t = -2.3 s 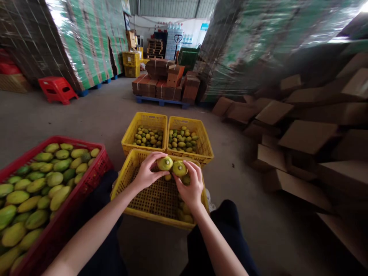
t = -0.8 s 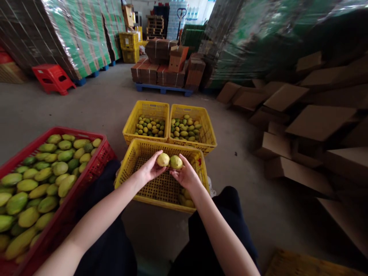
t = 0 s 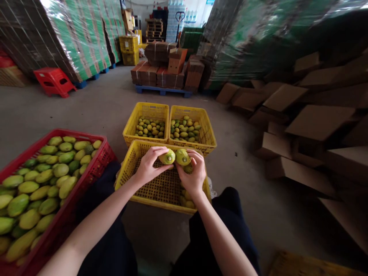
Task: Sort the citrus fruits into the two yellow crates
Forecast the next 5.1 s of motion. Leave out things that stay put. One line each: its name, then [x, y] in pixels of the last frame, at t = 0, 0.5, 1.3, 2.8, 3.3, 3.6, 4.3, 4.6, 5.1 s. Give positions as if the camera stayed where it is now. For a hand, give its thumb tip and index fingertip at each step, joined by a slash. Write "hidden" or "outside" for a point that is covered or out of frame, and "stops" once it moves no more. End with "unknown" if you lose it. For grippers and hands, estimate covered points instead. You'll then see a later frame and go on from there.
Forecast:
yellow-green oval lemon: [167, 157] [160, 152] [157, 157] [157, 159] [157, 157] [154, 157] [154, 158] [154, 159] [153, 169]
small greenish lemon: [183, 157] [180, 158] [180, 165] [177, 165] [177, 165] [177, 166] [178, 166] [179, 167] [179, 177]
left hand: [171, 166]/[168, 152] [156, 145]/[162, 146] [154, 145]/[159, 148] [154, 149]/[158, 153] [153, 150]/[160, 149] [153, 148]/[155, 150] [152, 151]/[157, 149] [154, 150]/[160, 149] [159, 156]/[160, 164]
right hand: [178, 163]/[186, 155] [183, 158]/[181, 152] [183, 154]/[179, 156] [181, 155]/[175, 158] [182, 154]/[175, 158] [182, 153]/[175, 159] [184, 155]/[175, 159] [185, 155]/[176, 158] [179, 164]/[172, 172]

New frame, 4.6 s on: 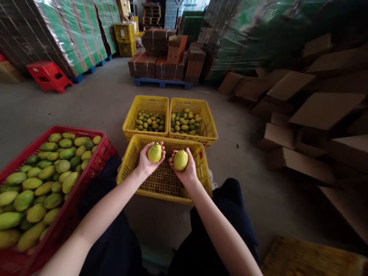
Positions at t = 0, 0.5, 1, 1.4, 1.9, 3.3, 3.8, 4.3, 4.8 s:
yellow-green oval lemon: [155, 153] [154, 163] [156, 156] [156, 148] [157, 155] [152, 156] [161, 159] [161, 159] [157, 154]
small greenish lemon: [181, 160] [181, 170] [181, 165] [182, 156] hidden [164, 161] [172, 163] [172, 165] [178, 158]
left hand: [154, 144]/[160, 142] [159, 150]/[160, 158] [156, 143]/[164, 147] [151, 144]/[159, 140] [157, 147]/[162, 145] [146, 142]/[155, 147] [161, 147]/[161, 149] [163, 151]/[164, 153] [156, 142]/[162, 144]
right hand: [186, 148]/[177, 151] [180, 157]/[173, 165] [186, 149]/[174, 154] [187, 153]/[181, 149] unknown

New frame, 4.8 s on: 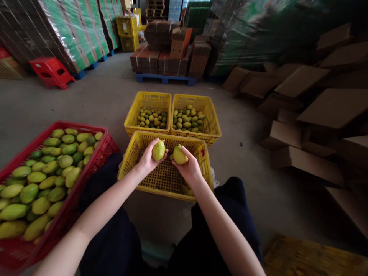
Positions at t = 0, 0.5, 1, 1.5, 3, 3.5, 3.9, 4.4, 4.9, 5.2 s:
yellow-green oval lemon: [159, 150] [158, 148] [158, 149] [153, 146] [153, 176] [190, 116] hidden hidden hidden hidden
small greenish lemon: [180, 155] [179, 153] [179, 154] [172, 158] hidden hidden hidden hidden hidden hidden
large pale yellow lemon: hidden hidden hidden hidden hidden hidden hidden [192, 186] [192, 186] [185, 178]
left hand: [157, 139]/[163, 141] [154, 138]/[165, 135] [155, 141]/[160, 133] [149, 140]/[153, 133] [156, 167]/[157, 167] [177, 116]/[179, 118] [160, 163]/[160, 164] [161, 182]/[160, 182] [195, 190]/[190, 182] [187, 183]/[183, 178]
right hand: [182, 146]/[180, 148] [183, 146]/[175, 143] [182, 145]/[176, 143] [173, 148]/[169, 149] [167, 165]/[166, 165] [170, 177]/[169, 179] [178, 183]/[179, 186] [190, 164]/[187, 160] [189, 162]/[186, 159] [186, 165]/[186, 159]

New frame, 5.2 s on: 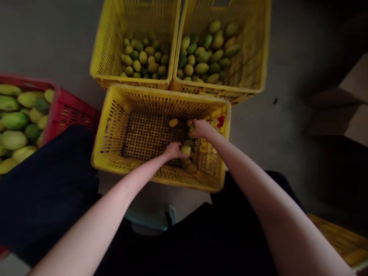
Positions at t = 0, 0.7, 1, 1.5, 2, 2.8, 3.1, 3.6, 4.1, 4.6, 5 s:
large pale yellow lemon: [186, 151] [76, 156] [50, 154] [112, 130] [95, 135] [102, 158] [112, 148] [138, 136] [108, 150] [123, 126] [108, 126]
round green lemon: [192, 129] [179, 245] hidden [206, 151] [188, 156] [174, 154] [166, 160] [170, 158] [182, 161] [185, 156] [203, 144]
left hand: [188, 157]/[183, 149] [41, 145]/[83, 138] outside/[61, 131] unknown
right hand: [190, 135]/[191, 126] [182, 233]/[144, 253] unknown

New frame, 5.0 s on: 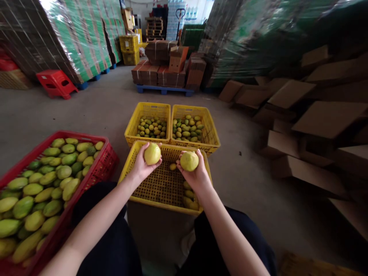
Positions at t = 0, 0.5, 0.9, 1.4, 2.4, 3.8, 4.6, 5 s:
large pale yellow lemon: [152, 154] [153, 154] [156, 156] [153, 154] [156, 160] [168, 161] [168, 159] [175, 159]
round green lemon: [189, 160] [184, 165] [179, 166] [179, 164] [179, 163] [149, 155] [152, 155] [159, 156]
left hand: [150, 143]/[159, 144] [151, 144]/[156, 148] [150, 144]/[159, 145] [149, 144]/[153, 146] [153, 146]/[162, 149] [141, 140]/[155, 148] [149, 143]/[156, 148] [160, 149]/[164, 156]
right hand: [195, 148]/[185, 152] [184, 153]/[182, 158] [184, 151]/[177, 158] [178, 155]/[178, 157] [183, 151]/[176, 155] [164, 166]/[170, 152] [162, 164]/[169, 157] [177, 151]/[172, 157]

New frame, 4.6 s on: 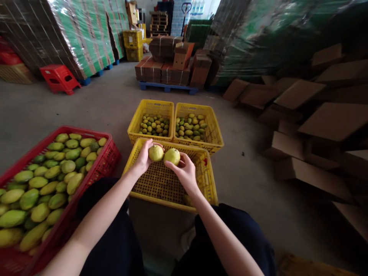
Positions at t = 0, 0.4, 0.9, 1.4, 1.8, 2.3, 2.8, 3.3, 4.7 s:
large pale yellow lemon: [172, 157] [179, 157] [179, 159] [182, 155] [186, 152] [184, 149] [177, 167] [181, 159] [182, 162]
round green lemon: [156, 153] [163, 154] [164, 155] [167, 151] [168, 147] [166, 147] [164, 158] [159, 150] [157, 154]
left hand: [153, 140]/[161, 145] [164, 146]/[168, 154] [164, 145]/[170, 156] [168, 147]/[168, 146] [170, 157]/[163, 138] [167, 153]/[164, 139] [168, 150]/[163, 150] [157, 141]/[164, 146] [154, 146]/[161, 146]
right hand: [166, 162]/[173, 155] [181, 150]/[176, 156] [181, 150]/[175, 158] [182, 152]/[185, 152] [178, 160]/[194, 146] [184, 157]/[190, 143] [171, 163]/[175, 158] [183, 152]/[179, 151] [187, 151]/[185, 154]

